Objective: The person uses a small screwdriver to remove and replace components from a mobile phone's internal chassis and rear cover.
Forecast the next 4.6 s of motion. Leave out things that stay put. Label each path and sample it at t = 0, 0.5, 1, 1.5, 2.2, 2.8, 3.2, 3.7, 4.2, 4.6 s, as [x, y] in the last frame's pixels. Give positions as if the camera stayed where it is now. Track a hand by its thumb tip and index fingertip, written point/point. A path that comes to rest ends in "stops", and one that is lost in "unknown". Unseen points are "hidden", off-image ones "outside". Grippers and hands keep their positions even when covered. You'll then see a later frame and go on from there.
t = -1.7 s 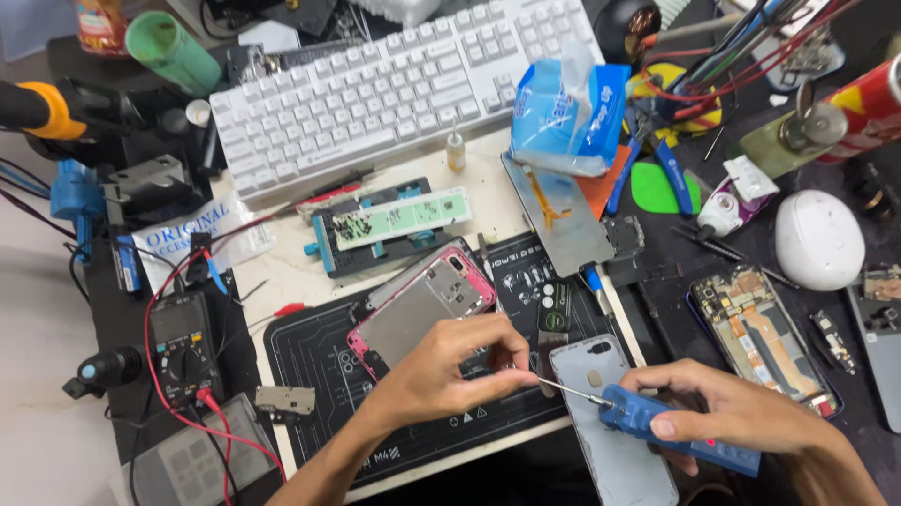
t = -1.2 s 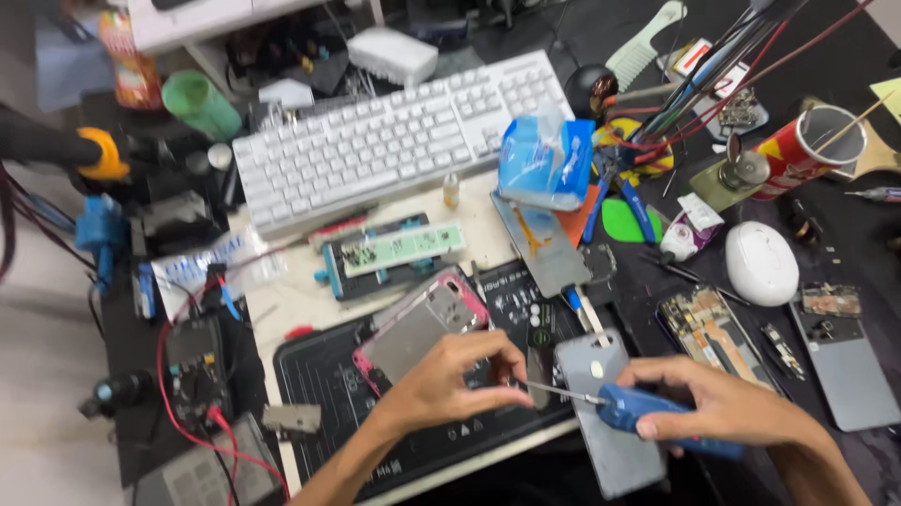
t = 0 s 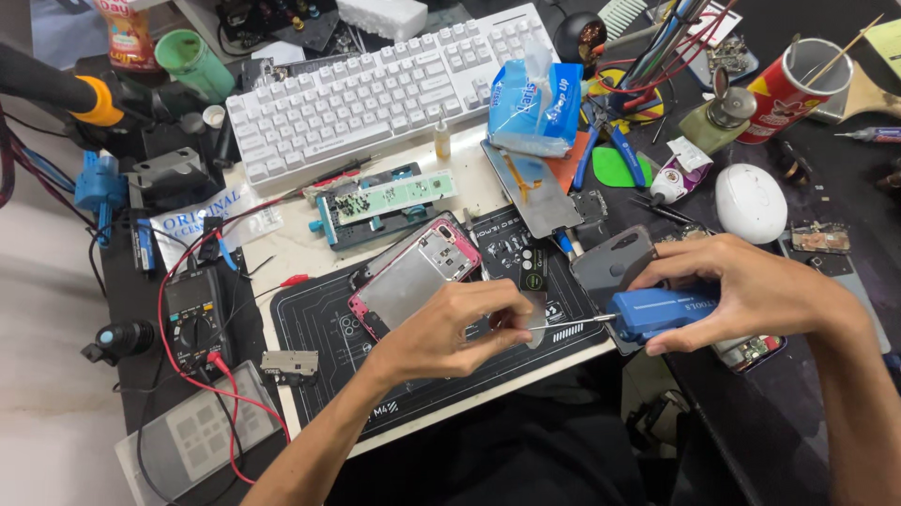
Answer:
blue electric rotary tool: [670, 313] [683, 291] [647, 306] [643, 311] [665, 321] [677, 286] [662, 292] [607, 290] [570, 306] [565, 308]
gray phone back cover: [622, 281] [639, 267] [603, 281] [599, 289] [618, 298] [628, 269] [613, 273] [452, 200] [409, 182] [402, 186]
left hand: [529, 343]/[518, 328] [500, 346]/[490, 328] [518, 334]/[519, 278] [508, 316]/[495, 305] [520, 367]/[507, 348] [504, 255]/[505, 249] [528, 258]/[534, 262] [445, 215]/[452, 171] [437, 219]/[410, 159] [433, 219]/[392, 161]
right hand: [651, 355]/[637, 298] [677, 334]/[667, 285] [624, 346]/[611, 295] [616, 352]/[609, 302] [660, 362]/[636, 311] [655, 316]/[643, 277] [652, 321]/[634, 286] [591, 305]/[582, 274] [543, 331]/[552, 263] [546, 331]/[550, 273]

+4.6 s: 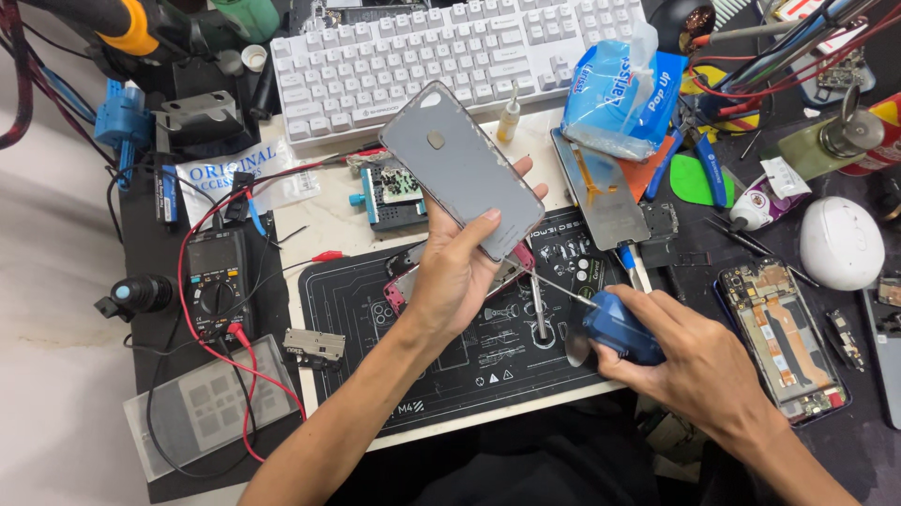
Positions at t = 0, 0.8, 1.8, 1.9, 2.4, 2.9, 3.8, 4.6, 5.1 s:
blue electric rotary tool: [628, 330] [633, 330] [626, 330] [618, 335] [611, 343] [596, 350] [579, 364] [576, 367] [596, 365]
gray phone back cover: [463, 170] [458, 164] [457, 174] [457, 173] [458, 176] [460, 181] [483, 193] [504, 210] [527, 217]
left hand: [497, 214]/[453, 139] [499, 212]/[445, 136] [496, 215]/[445, 144] [497, 215]/[446, 144] [496, 217]/[450, 145] [497, 221]/[452, 149] [502, 217]/[477, 160] [456, 219]/[542, 196] [478, 221]/[568, 211]
right hand: [602, 352]/[616, 288] [603, 353]/[619, 287] [599, 357]/[616, 290] [595, 359]/[613, 296] [583, 367]/[598, 303] [566, 371]/[581, 309] [548, 382]/[557, 331] [544, 384]/[556, 340] [572, 370]/[568, 332]

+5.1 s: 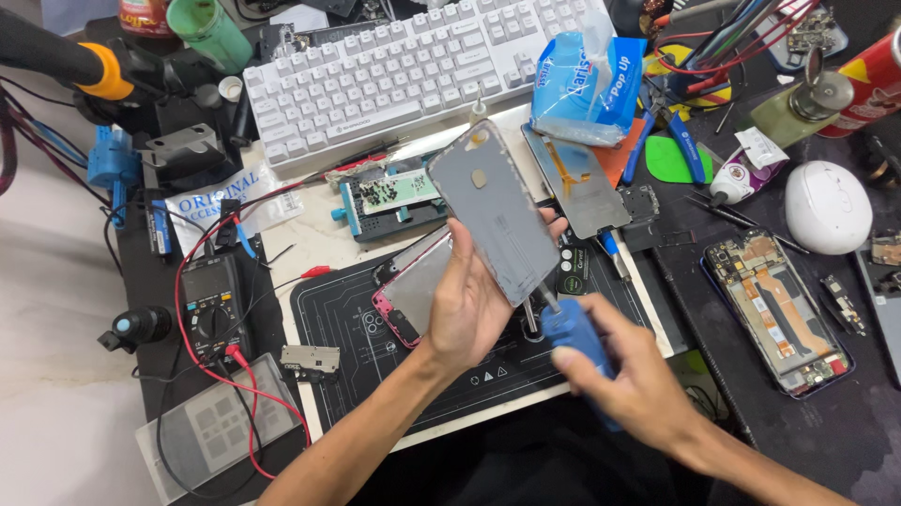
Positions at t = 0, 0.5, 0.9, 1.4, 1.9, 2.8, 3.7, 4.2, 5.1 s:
blue electric rotary tool: [581, 351] [602, 328] [577, 342] [576, 354] [566, 358] [576, 345] [569, 354] [578, 356] [566, 365]
gray phone back cover: [496, 212] [489, 252] [482, 259] [483, 262] [489, 261] [503, 270] [503, 271] [495, 296] [500, 304]
left hand: [447, 220]/[536, 203] [471, 222]/[477, 180] [393, 191]/[459, 187] [405, 200]/[450, 199] [420, 212]/[461, 208] [449, 209]/[480, 215] [442, 211]/[461, 219] [445, 234]/[456, 247] [458, 232]/[458, 268]
right hand: [557, 358]/[553, 322] [579, 350]/[582, 304] [555, 367]/[556, 310] [555, 380]/[557, 315] [542, 385]/[549, 323] [556, 370]/[567, 307] [551, 380]/[564, 318] [556, 377]/[568, 317] [551, 393]/[560, 332]

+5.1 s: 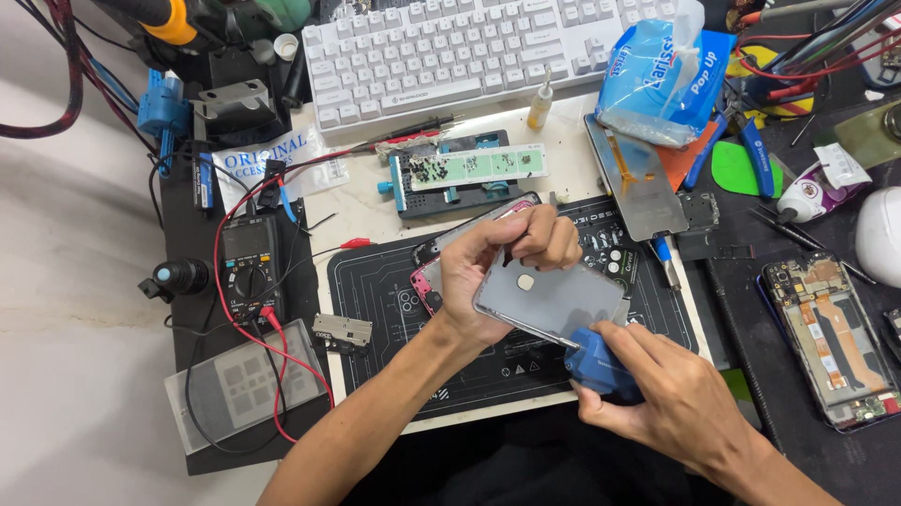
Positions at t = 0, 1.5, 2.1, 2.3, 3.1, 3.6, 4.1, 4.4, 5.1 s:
blue electric rotary tool: [604, 365] [676, 356] [712, 297] [717, 291] [687, 307] [687, 312] [692, 308] [691, 311] [709, 355]
gray phone back cover: [550, 297] [571, 227] [530, 298] [532, 294] [505, 267] [507, 270] [510, 268] [507, 268] [618, 339]
left hand: [514, 217]/[508, 254] [551, 210]/[561, 148] [523, 222]/[551, 192] [551, 248]/[558, 191] [526, 222]/[555, 151] [527, 223]/[557, 153] [530, 223]/[564, 154] [526, 224]/[556, 160] [598, 288]/[595, 209]
right hand: [585, 393]/[602, 331] [655, 319]/[613, 295] [670, 317]/[706, 255] [681, 316]/[713, 249] [657, 332]/[673, 264] [656, 337]/[672, 268] [660, 335]/[676, 264] [657, 335]/[673, 268] [681, 334]/[643, 307]

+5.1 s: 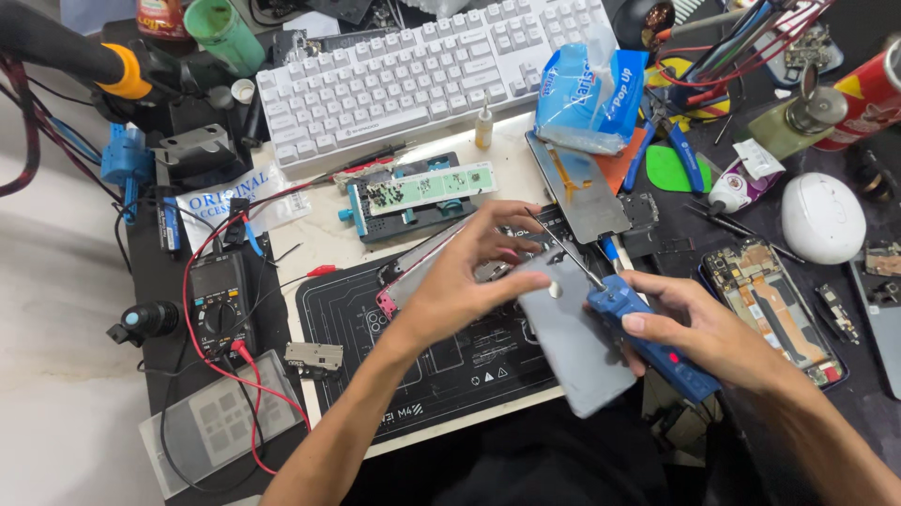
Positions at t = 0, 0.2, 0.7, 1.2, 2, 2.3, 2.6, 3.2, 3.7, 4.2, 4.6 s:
blue electric rotary tool: [653, 340] [664, 346] [674, 334] [683, 327] [692, 320] [687, 324] [670, 314] [681, 322] [642, 294] [660, 299] [650, 298]
gray phone back cover: [573, 335] [586, 344] [615, 354] [636, 348] [645, 334] [640, 340] [626, 331] [636, 336] [588, 297] [574, 293] [574, 293]
left hand: [545, 287]/[536, 215] [538, 284]/[542, 246] [540, 294]/[532, 290] [545, 311]/[531, 301] [551, 311]/[541, 274] [548, 318]/[544, 270] [541, 305]/[547, 279] [526, 309]/[514, 307] [515, 251]/[510, 251] [537, 220]/[542, 229] [521, 218]/[524, 228]
right hand: [625, 323]/[594, 302] [628, 339]/[598, 308] [626, 358]/[612, 308] [652, 373]/[643, 329] [662, 365]/[648, 317] [650, 367]/[645, 324] [636, 356]/[626, 304] [657, 369]/[638, 316] [615, 322]/[599, 265] [799, 215]/[839, 178] [796, 229]/[828, 180]

